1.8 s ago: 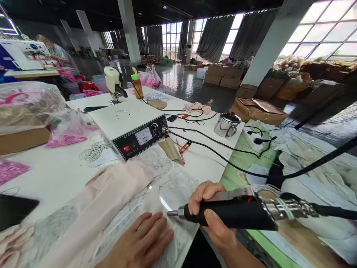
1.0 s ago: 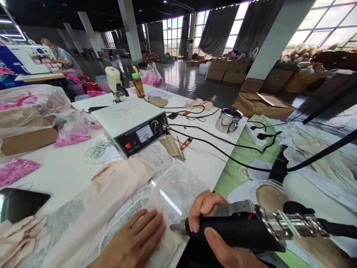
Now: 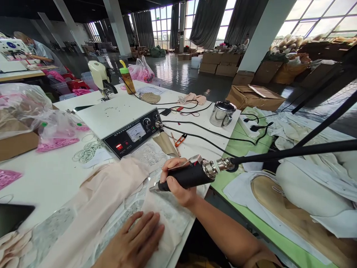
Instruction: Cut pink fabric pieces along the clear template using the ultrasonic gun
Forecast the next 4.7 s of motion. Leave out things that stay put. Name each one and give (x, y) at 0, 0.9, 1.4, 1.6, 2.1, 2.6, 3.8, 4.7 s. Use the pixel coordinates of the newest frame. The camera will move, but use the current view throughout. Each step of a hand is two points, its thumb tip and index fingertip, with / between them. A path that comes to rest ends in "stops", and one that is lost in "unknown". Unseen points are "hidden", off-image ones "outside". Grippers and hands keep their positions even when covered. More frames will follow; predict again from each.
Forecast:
black ultrasonic gun: (190, 176) (187, 174) (191, 176) (207, 191) (206, 203) (205, 203) (183, 181) (177, 175)
left hand: (147, 243)/(164, 228) (151, 242)/(165, 229) (151, 246)/(165, 231) (154, 245)/(164, 231) (154, 246)/(163, 234) (154, 245)/(164, 233) (156, 241)/(161, 235) (157, 242)/(165, 229)
right hand: (167, 178)/(170, 170) (166, 176)/(168, 169) (171, 176)/(173, 170) (187, 195)/(185, 187) (188, 206)/(185, 199) (185, 208)/(183, 200) (162, 183)/(163, 175) (156, 178)/(159, 170)

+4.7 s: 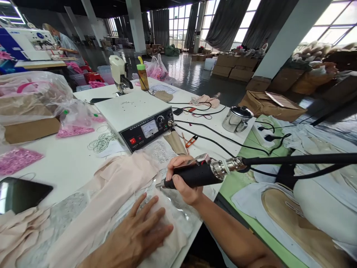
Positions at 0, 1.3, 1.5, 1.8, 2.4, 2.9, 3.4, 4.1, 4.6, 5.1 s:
black ultrasonic gun: (195, 175) (196, 174) (219, 184) (223, 200) (215, 200) (214, 199) (209, 196) (202, 192) (199, 183) (191, 178)
left hand: (164, 238)/(173, 227) (165, 239)/(171, 226) (164, 239)/(172, 227) (162, 241)/(172, 228) (163, 241)/(172, 228) (163, 242)/(172, 228) (162, 242)/(171, 228) (162, 242)/(171, 227) (162, 243)/(171, 229) (159, 247)/(170, 228)
right hand: (174, 176)/(177, 168) (176, 175)/(178, 167) (193, 185)/(192, 176) (202, 200)/(199, 191) (194, 202)/(192, 193) (192, 198)/(192, 192) unknown

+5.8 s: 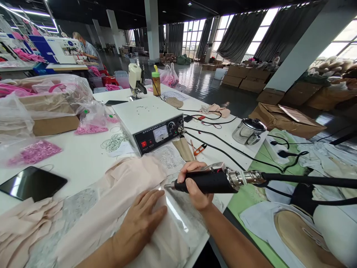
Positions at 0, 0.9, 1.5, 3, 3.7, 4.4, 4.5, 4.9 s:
black ultrasonic gun: (208, 182) (218, 186) (214, 185) (208, 261) stops
pale pink fabric piece: (157, 238) (157, 238) (157, 238) outside outside outside outside outside
left hand: (158, 210)/(164, 212) (157, 211)/(164, 212) (156, 210)/(164, 212) outside outside unknown
right hand: (187, 178)/(190, 172) (199, 185)/(198, 180) (194, 185)/(196, 182) outside outside outside outside outside

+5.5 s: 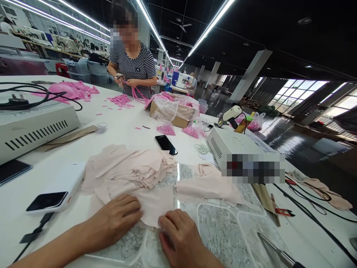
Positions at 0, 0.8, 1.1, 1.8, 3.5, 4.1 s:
pale pink fabric piece: (146, 204) (146, 207) (154, 197) (209, 183) stops
pale pink fabric piece: hidden hidden hidden (125, 163) (197, 219) (201, 222)
right hand: (166, 232)/(159, 226) (173, 225)/(163, 230) (173, 194)/(170, 200) (184, 147)/(186, 144) (250, 250)/(243, 236) (259, 258)/(255, 246)

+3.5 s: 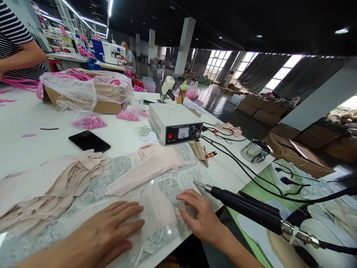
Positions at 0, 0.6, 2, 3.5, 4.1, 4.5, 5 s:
pale pink fabric piece: (128, 217) (131, 219) (143, 212) (148, 211) stops
left hand: (134, 238)/(149, 225) (149, 234)/(165, 221) (170, 223)/(186, 215) (178, 220)/(188, 215) (176, 219)/(188, 215) stops
right hand: (181, 209)/(175, 202) (190, 208)/(186, 202) (198, 208)/(195, 212) (208, 210)/(203, 208) (208, 214)/(195, 207) (209, 214)/(200, 206) (234, 201)/(238, 188)

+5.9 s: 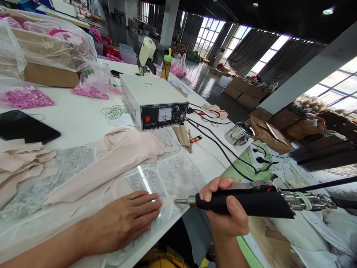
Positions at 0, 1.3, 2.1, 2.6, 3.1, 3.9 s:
black ultrasonic gun: (248, 203) (244, 200) (238, 203) (231, 204) (238, 214) (252, 222)
right hand: (231, 197)/(222, 189) (224, 192)/(219, 187) (216, 195)/(211, 188) (209, 197)/(205, 191) (215, 206)/(209, 198) (222, 205)/(216, 198)

